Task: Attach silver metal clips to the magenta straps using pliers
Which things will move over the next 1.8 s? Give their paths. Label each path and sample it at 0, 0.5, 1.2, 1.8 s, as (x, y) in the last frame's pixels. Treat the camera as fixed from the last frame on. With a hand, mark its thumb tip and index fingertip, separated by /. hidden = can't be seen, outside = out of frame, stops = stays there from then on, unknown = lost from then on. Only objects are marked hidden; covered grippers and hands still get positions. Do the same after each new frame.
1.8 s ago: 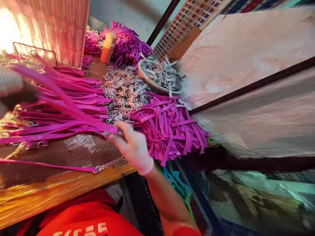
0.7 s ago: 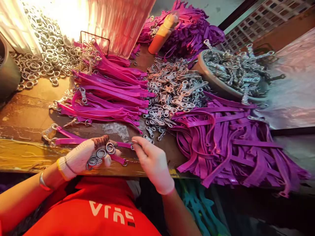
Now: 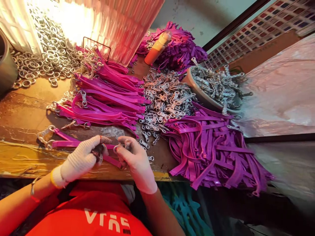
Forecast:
left hand: (104, 153)/(110, 146) (112, 150)/(105, 156) (112, 117)/(119, 113) (109, 150)/(106, 156)
right hand: (118, 146)/(118, 140) (113, 151)/(110, 152) (122, 142)/(118, 136) (118, 151)/(112, 146)

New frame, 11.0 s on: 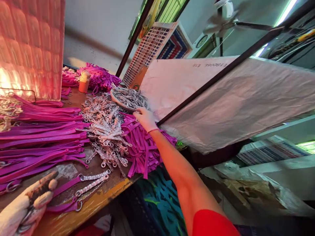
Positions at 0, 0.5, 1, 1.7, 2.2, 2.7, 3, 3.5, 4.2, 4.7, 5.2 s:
small dark metal pliers: hidden (45, 202) (38, 218) (44, 232) (52, 208) (63, 155) (48, 183) (51, 205) (45, 203) (57, 209) outside
magenta strap with metal ends: hidden hidden hidden hidden hidden (24, 174) (9, 185) (18, 191) (8, 197) (22, 195) (40, 204)
silver metal clip: hidden hidden (113, 117) (61, 206) (73, 193) (81, 159) (64, 177) (57, 193) (57, 189) (69, 195) hidden
right hand: (133, 115)/(134, 112) (133, 111)/(135, 110) (109, 127)/(107, 124) (64, 207)/(67, 204) (67, 199)/(74, 201) (84, 162)/(78, 156) (68, 178)/(60, 172) (64, 193)/(59, 191) (56, 199)/(53, 183) (66, 206)/(71, 201) (64, 204)/(73, 193)

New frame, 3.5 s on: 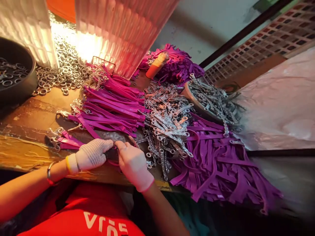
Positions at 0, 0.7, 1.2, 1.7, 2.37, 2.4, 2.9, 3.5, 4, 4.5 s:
small dark metal pliers: (111, 151) (108, 147) (112, 157) (78, 139) (104, 143) (104, 144) (98, 150) (90, 160) (89, 165) (86, 149)
magenta strap with metal ends: (91, 130) (87, 130) (91, 134) (98, 146) (77, 135) stops
silver metal clip: (116, 146) (118, 143) (120, 153) hidden hidden hidden hidden hidden hidden hidden
left hand: (109, 152)/(111, 155) (108, 150)/(109, 155) (105, 156)/(108, 161) (81, 135)/(87, 138) (110, 143)/(114, 141) (109, 144)/(114, 142) (118, 158)/(119, 156) (98, 143)/(112, 153) (102, 149)/(111, 149) (94, 139)/(99, 131)
right hand: (121, 149)/(117, 145) (116, 149)/(115, 138) (116, 159)/(120, 158) (115, 156)/(122, 153) (124, 143)/(123, 142) (125, 143)/(123, 143) (143, 145)/(138, 141) (123, 154)/(124, 143) (103, 159)/(99, 148) (101, 156)/(104, 144)

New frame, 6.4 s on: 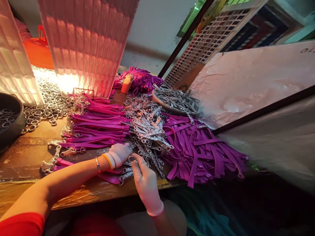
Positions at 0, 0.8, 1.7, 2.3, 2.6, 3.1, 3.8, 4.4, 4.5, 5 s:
small dark metal pliers: hidden (109, 168) (96, 165) (88, 164) (100, 170) (102, 169) (104, 169) (109, 163) (109, 167) (109, 163)
silver metal clip: hidden hidden hidden hidden (141, 138) (109, 162) (117, 162) (125, 158) (126, 157) (131, 155)
left hand: (132, 154)/(131, 154) (114, 170)/(111, 175) unknown
right hand: (135, 161)/(132, 155) (117, 163)/(114, 161) (118, 174)/(124, 172) (140, 139)/(140, 136) (140, 139)/(139, 139) (114, 165)/(105, 159) (115, 163)/(113, 156) (116, 166)/(119, 169) (115, 169)/(118, 172) (133, 157)/(130, 153)

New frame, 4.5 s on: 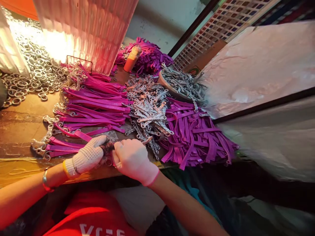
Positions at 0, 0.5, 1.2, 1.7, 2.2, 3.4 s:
small dark metal pliers: (107, 149) (107, 145) (108, 140) (111, 142) (110, 145) (112, 159)
magenta strap with metal ends: hidden (82, 134) (77, 135) (77, 136) (76, 137) (85, 139)
silver metal clip: (124, 140) (129, 138) (114, 138) (115, 138) hidden (130, 142)
left hand: (113, 145)/(109, 151) (110, 134)/(110, 132) (116, 138)/(110, 144) (105, 147)/(113, 146) (108, 144)/(107, 149) (106, 165)/(112, 161)
right hand: (112, 151)/(116, 154) (133, 140)/(129, 135) (117, 141)/(114, 138) (118, 139)/(116, 135) (114, 146)/(118, 144) (140, 124)/(138, 124)

